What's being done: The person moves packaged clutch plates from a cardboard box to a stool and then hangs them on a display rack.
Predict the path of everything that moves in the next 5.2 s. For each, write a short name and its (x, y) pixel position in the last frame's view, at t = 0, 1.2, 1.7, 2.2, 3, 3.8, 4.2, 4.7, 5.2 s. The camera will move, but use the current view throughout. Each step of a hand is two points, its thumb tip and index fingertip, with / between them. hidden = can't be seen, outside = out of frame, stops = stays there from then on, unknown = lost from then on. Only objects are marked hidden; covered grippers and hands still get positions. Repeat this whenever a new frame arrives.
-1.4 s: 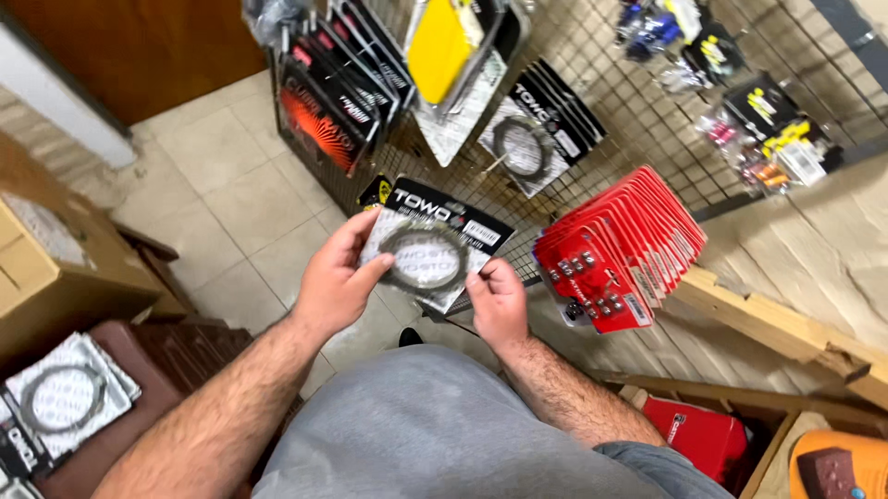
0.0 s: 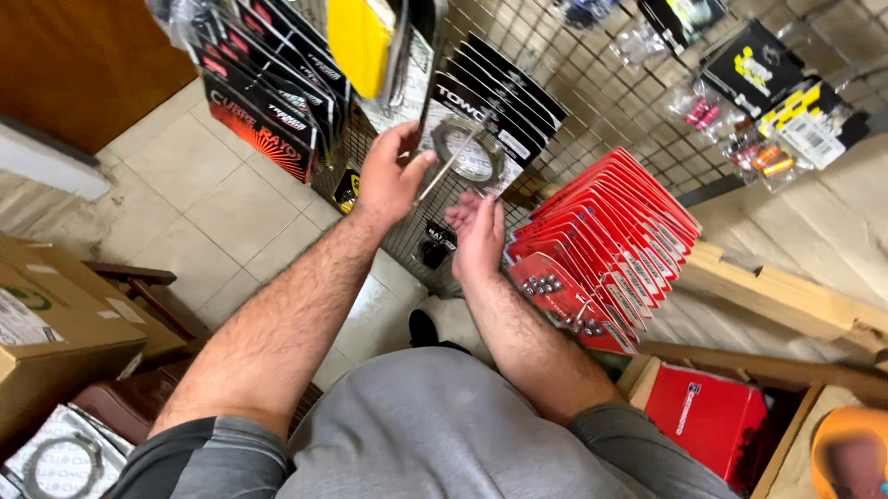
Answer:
TOWO clutch plate package: hidden outside outside (174, 446) (384, 255) (386, 241) (432, 180) (453, 145) (453, 145)
left hand: (429, 158)/(414, 131) outside outside (194, 457)/(160, 434) (348, 262)/(337, 209) (359, 234)/(356, 187) (398, 178)/(393, 141) (387, 185)/(374, 156) (210, 460)/(202, 448)
right hand: (491, 201)/(475, 199) outside outside (234, 423)/(231, 417) (424, 277)/(421, 255) (421, 271)/(420, 270) (458, 220)/(447, 214) (450, 218)/(442, 212) (286, 348)/(285, 340)

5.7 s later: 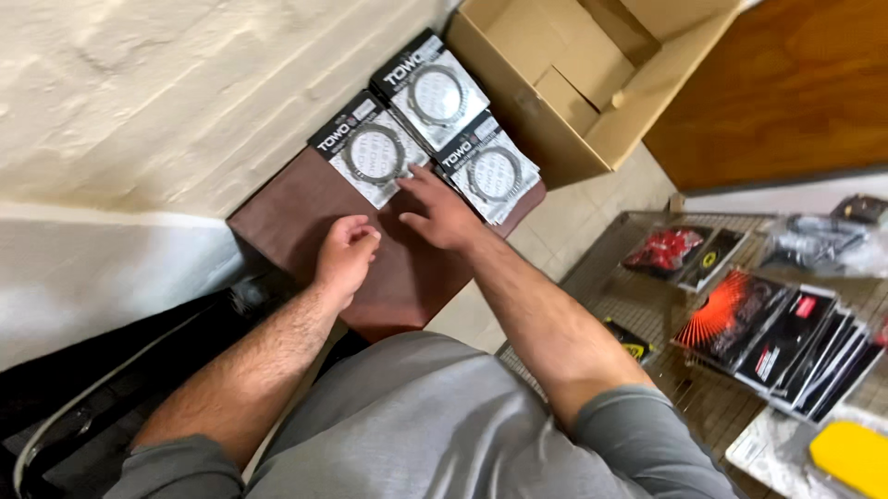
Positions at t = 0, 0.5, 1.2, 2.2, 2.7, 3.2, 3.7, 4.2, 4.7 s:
TOWO clutch plate package: (370, 150) (365, 214) (448, 278) outside outside outside outside stops
TOWO clutch plate package: (490, 169) (490, 169) (490, 169) (490, 169) (490, 169) (490, 169) (490, 169) (491, 161) (475, 189)
left hand: (377, 236)/(366, 220) (356, 244)/(327, 222) (433, 272)/(424, 260) outside (771, 496)/(813, 496) outside (607, 364)/(611, 349) (446, 273)/(444, 259) (436, 259)/(420, 235)
right hand: (404, 218)/(402, 186) (380, 262)/(381, 238) (471, 321)/(470, 292) outside outside outside (639, 424)/(627, 413) (518, 205)/(533, 179) (486, 223)/(510, 186)

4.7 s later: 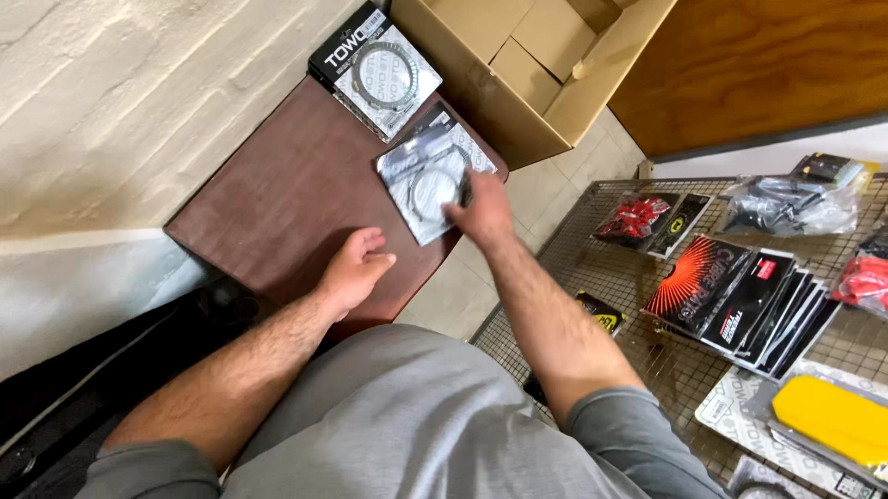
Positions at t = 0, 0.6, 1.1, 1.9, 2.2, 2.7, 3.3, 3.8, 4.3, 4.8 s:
TOWO clutch plate package: (430, 180) (420, 243) (611, 393) outside outside outside stops
TOWO clutch plate package: hidden (418, 196) (418, 196) (418, 196) (418, 196) (418, 196) (418, 196) (416, 211) (449, 254) (653, 428)
left hand: (393, 258)/(376, 232) (390, 250)/(390, 239) (568, 338)/(574, 331) (749, 450)/(766, 452) (753, 449)/(764, 452) (738, 429)/(747, 427) (437, 262)/(433, 248) (400, 231)/(371, 199) (426, 245)/(423, 223) (624, 380)/(636, 366)
right hand: (444, 215)/(466, 175) (442, 259)/(458, 247) (602, 418)/(618, 411) outside (689, 491)/(675, 475) (696, 497)/(680, 468) (543, 304)/(543, 294) (431, 244)/(447, 228) (464, 284)/(466, 278) (636, 458)/(645, 458)

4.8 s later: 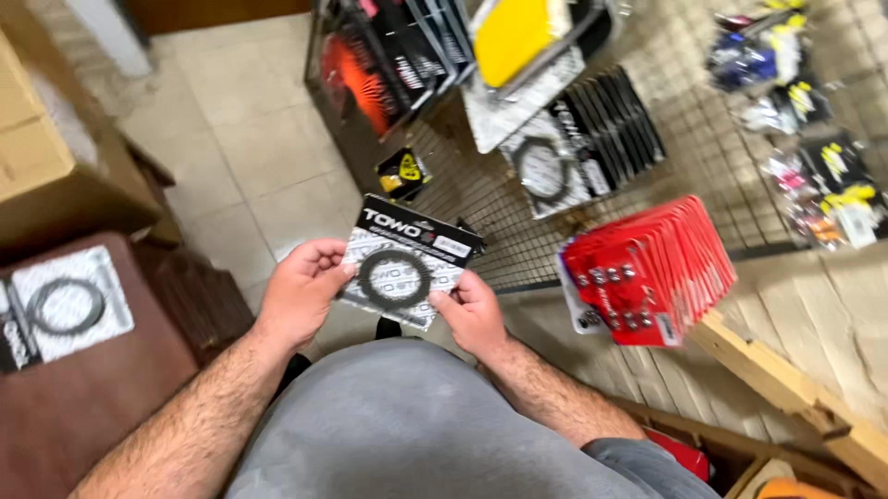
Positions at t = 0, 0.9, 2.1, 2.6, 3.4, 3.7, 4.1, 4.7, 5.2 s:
TOWO clutch plate package: (402, 266) (513, 195) (546, 156) stops
TOWO clutch plate package: (58, 308) (58, 308) (58, 308) (60, 307) (166, 335) (272, 288) (455, 226) (497, 190) (498, 188)
left hand: (353, 266)/(349, 245) (469, 179)/(473, 158) (301, 275)/(293, 263) (109, 400)/(101, 394) (174, 362)/(141, 353) (243, 319)/(241, 309) (404, 223)/(408, 210) (455, 179)/(462, 167) (461, 177)/(467, 164)
right hand: (431, 290)/(433, 283) (520, 232)/(518, 228) (378, 251)/(375, 249) (111, 308)/(79, 277) (196, 328)/(199, 323) (319, 285)/(321, 280) (474, 256)/(476, 253) (513, 224)/(512, 228) (511, 228)/(511, 228)

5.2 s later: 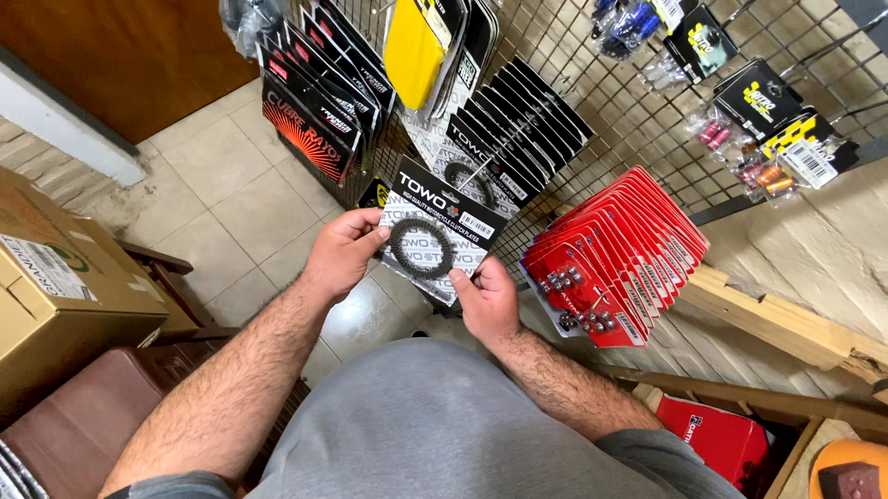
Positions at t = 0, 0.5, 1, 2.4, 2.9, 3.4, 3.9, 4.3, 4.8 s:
TOWO clutch plate package: (430, 233) (461, 207) (469, 180) stops
TOWO clutch plate package: hidden hidden hidden outside outside (127, 490) (187, 441) (374, 313) (431, 234)
left hand: (395, 230)/(398, 216) (420, 201)/(422, 192) (422, 192)/(419, 180) outside outside outside (184, 474)/(138, 462) (327, 324)/(307, 279) (386, 235)/(381, 187)
right hand: (457, 266)/(457, 266) (481, 240)/(478, 238) (491, 236)/(464, 240) outside outside (154, 481)/(141, 440) (234, 424)/(223, 415) (403, 330)/(396, 314) (456, 263)/(454, 255)

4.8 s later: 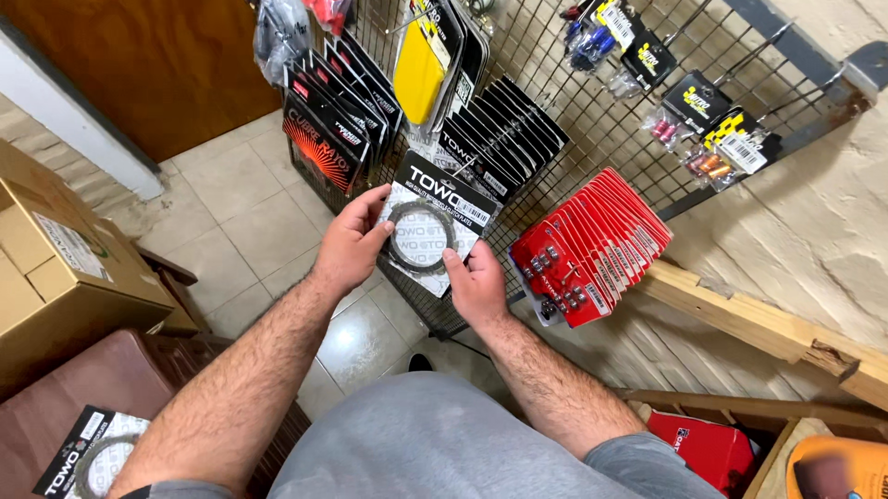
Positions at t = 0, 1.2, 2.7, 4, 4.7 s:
TOWO clutch plate package: (430, 225) (462, 177) (462, 177) (462, 177) hidden
TOWO clutch plate package: (94, 460) (94, 460) (206, 403) (420, 209) (448, 191)
left hand: (390, 225)/(388, 182) (393, 238)/(381, 212) (190, 455)/(183, 442) (386, 232)/(380, 191) (418, 212)/(410, 184)
right hand: (451, 253)/(450, 247) (455, 260)/(443, 262) (240, 393)/(233, 389) (443, 249)/(444, 251) (472, 240)/(460, 246)

